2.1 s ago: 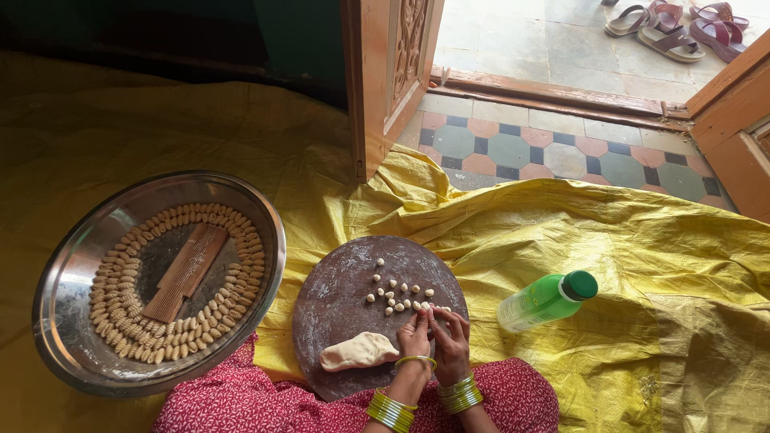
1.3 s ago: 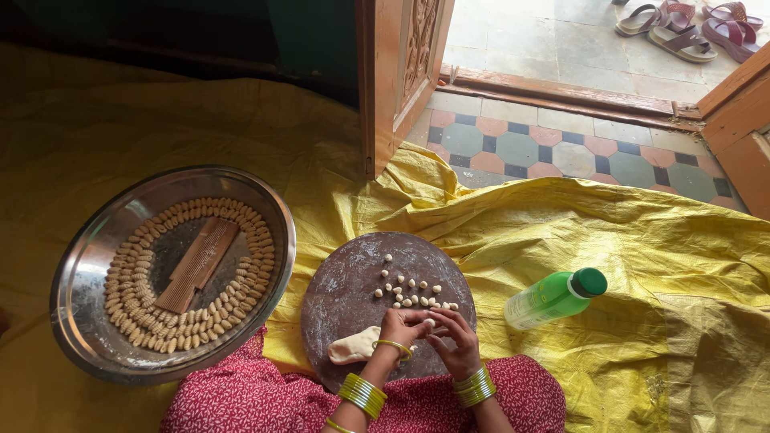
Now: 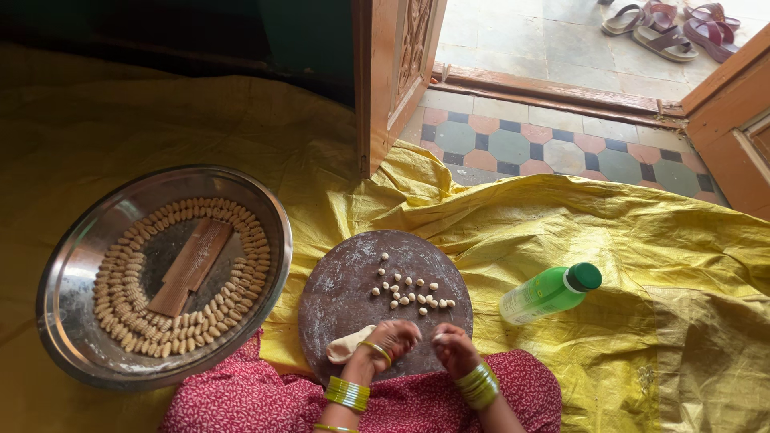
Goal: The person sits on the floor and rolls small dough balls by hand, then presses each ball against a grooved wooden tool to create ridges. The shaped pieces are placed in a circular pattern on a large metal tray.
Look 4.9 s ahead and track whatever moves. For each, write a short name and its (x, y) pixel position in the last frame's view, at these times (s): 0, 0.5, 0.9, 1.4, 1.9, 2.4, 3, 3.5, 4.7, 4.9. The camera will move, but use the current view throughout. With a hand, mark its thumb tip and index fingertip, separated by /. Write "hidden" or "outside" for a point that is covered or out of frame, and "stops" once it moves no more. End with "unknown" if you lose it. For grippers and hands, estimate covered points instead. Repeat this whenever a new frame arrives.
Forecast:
large dough lump: (350, 345) (379, 343) (379, 343) (380, 342) (360, 346) (358, 348) (360, 351) (360, 344) stops
small dough ball: hidden hidden hidden hidden hidden hidden (429, 337) (426, 314) (438, 317) (439, 317)
left hand: (419, 332)/(415, 333) (392, 332)/(388, 329) (381, 328)/(385, 325) (382, 318)/(388, 326) (407, 351)/(396, 340) (413, 347)/(400, 337) (409, 343)/(396, 337) (404, 345)/(399, 325) (438, 320)/(436, 312) (436, 319)/(436, 312)
right hand: (441, 335)/(439, 336) (423, 292)/(421, 289) (408, 296)/(403, 292) (388, 325)/(393, 321) (413, 343)/(415, 329) (412, 337)/(412, 329) (433, 337)/(433, 323) (436, 328)/(447, 295) (443, 326)/(443, 320) (448, 327)/(444, 317)

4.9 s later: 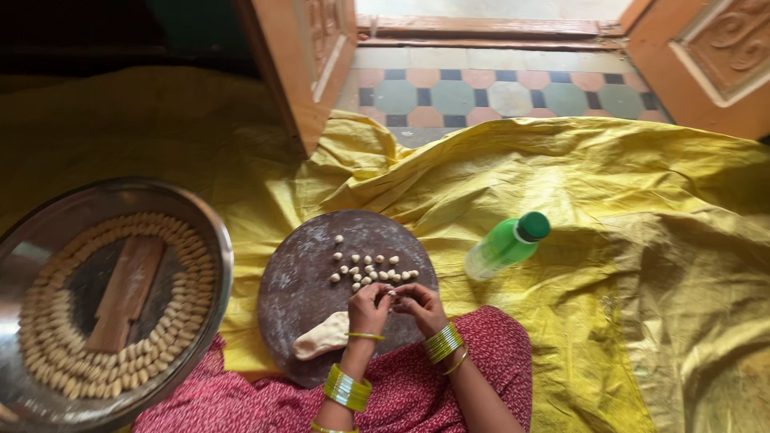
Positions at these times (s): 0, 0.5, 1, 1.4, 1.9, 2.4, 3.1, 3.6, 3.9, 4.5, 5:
small dough ball: (392, 292) (392, 297) (384, 292) (388, 294) (391, 294) (397, 289) (401, 287) (386, 283) (373, 288) hidden hidden
left hand: (389, 295)/(388, 288) (388, 295)/(385, 293) (380, 289)/(381, 288) (389, 296)/(385, 293) (390, 296)/(388, 287) (396, 295)/(391, 287) (402, 292)/(399, 280) (391, 281)/(388, 279) (373, 286)/(379, 292) (381, 325)/(382, 326) (379, 323)/(379, 324)
right hand: (403, 300)/(398, 291) (397, 304)/(395, 291) (395, 299)/(393, 292) (395, 301)/(390, 292) (399, 299)/(397, 287) (406, 294)/(404, 284) (409, 293)/(406, 283) (393, 305)/(386, 291) (389, 303)/(381, 295) (379, 327)/(375, 318) (379, 323)/(381, 320)

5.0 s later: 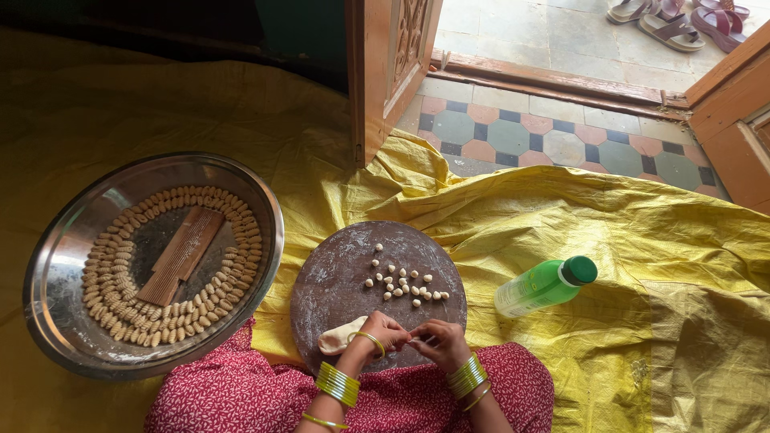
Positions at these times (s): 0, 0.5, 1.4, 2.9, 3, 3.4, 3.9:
large dough lump: (343, 337) (359, 337) (329, 334) (298, 356) (312, 353) (348, 354) (343, 340)
left hand: (410, 338)/(409, 338) (349, 320)/(355, 324) (343, 317)/(347, 324) (341, 361)/(335, 334) (340, 357)/(334, 330) (350, 354)/(357, 337) (357, 353)/(347, 315)
right hand: (412, 337)/(414, 335) (426, 315)/(422, 307) (345, 324)/(339, 311) unknown

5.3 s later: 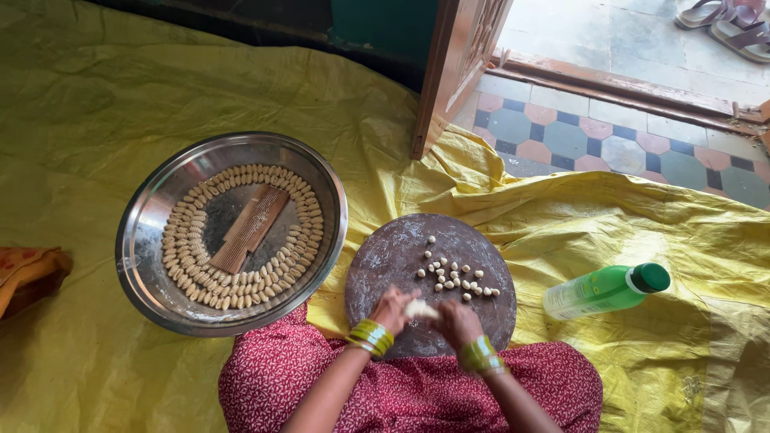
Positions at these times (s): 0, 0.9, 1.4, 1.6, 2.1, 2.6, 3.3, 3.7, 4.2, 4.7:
large dough lump: (420, 310) (415, 334) (404, 301) (392, 299) (383, 282) (391, 294) (394, 300) (409, 296) (395, 297) (390, 304)
left hand: (410, 318)/(420, 292) (401, 343)/(401, 332) (391, 306)/(395, 275) (401, 303)/(403, 305) (407, 289)/(407, 285) (404, 283)/(404, 283) (405, 286)/(406, 284) (399, 284)/(401, 286) (400, 305)/(401, 290) (441, 318)/(444, 300)
right hand: (429, 323)/(438, 317) (435, 331)/(436, 333) (414, 316)/(419, 304) (407, 330)/(419, 330) (426, 302)/(428, 298) (415, 321)/(420, 316) (399, 338)/(409, 332) (433, 290)/(437, 294) (457, 315)/(449, 305) (450, 311)/(449, 303)

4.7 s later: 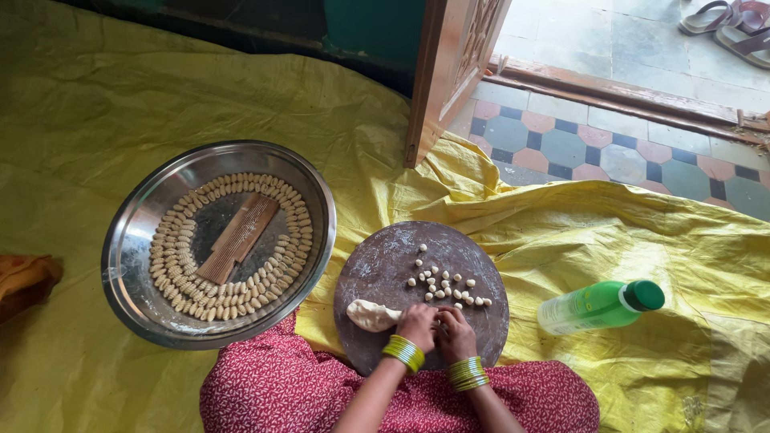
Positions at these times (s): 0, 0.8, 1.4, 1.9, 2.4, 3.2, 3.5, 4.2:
small dough ball: hidden hidden (442, 324) (479, 314) (470, 314) (466, 320) stops
left hand: (429, 330)/(433, 312) (430, 316)/(431, 318) (437, 321)/(440, 322) (441, 336)/(427, 333) (471, 319)/(468, 311) (468, 327)/(463, 320) (467, 319)/(466, 312) (464, 325)/(469, 315)
right hand: (438, 324)/(437, 316) (437, 337)/(438, 305) (448, 317)/(443, 314) (486, 318)/(480, 304) (472, 323)/(474, 307) (471, 327)/(471, 315) stops

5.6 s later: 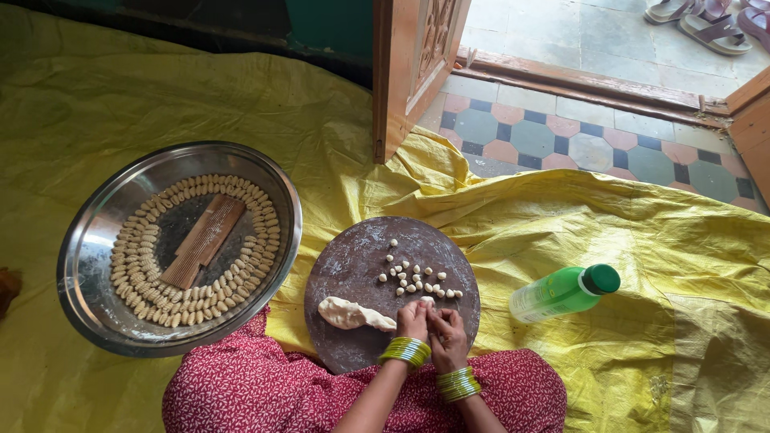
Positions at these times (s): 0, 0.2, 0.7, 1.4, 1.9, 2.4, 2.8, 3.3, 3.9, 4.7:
left hand: (424, 301)/(432, 303) (421, 309)/(424, 318) (423, 307)/(421, 315) (432, 322)/(430, 318) (430, 325)/(426, 325) (403, 295)/(395, 290) (400, 309)/(401, 305) (406, 327)/(397, 308) (398, 325)/(396, 319) (400, 321)/(399, 315)
right hand: (433, 329)/(427, 310) (443, 317)/(440, 306) (438, 323)/(437, 313) (432, 327)/(431, 312) (435, 329)/(436, 325) (460, 313)/(452, 304) (455, 320)/(446, 305) (421, 310)/(416, 303) (396, 328)/(402, 312) (417, 317)/(413, 314)

